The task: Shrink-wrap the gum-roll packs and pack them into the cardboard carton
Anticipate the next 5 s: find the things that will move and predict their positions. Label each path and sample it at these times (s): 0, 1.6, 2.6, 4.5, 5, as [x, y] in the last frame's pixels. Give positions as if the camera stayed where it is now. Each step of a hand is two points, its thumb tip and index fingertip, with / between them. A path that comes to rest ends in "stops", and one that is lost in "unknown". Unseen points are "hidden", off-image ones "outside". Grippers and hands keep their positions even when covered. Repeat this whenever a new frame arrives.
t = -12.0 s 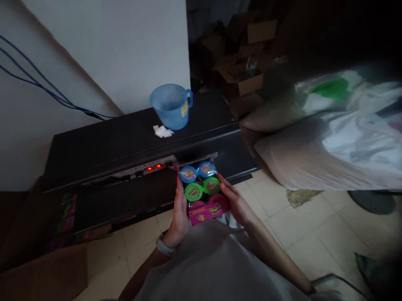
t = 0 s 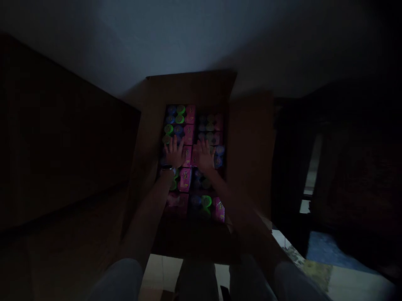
pack of blue, green and pink gum rolls: hidden [256, 163] [249, 157] stops
left hand: [185, 149]/[181, 138] [239, 139]/[245, 131] [231, 150]/[231, 135] [234, 154]/[228, 143] unknown
right hand: [197, 153]/[198, 143] [267, 194]/[267, 180] [261, 174]/[273, 162] [260, 169]/[270, 159] [259, 170]/[269, 160]

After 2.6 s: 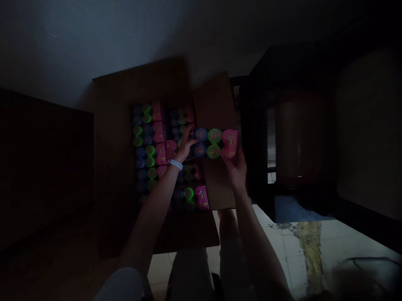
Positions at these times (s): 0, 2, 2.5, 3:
left hand: [197, 139]/[196, 125] [202, 143]/[195, 133] unknown

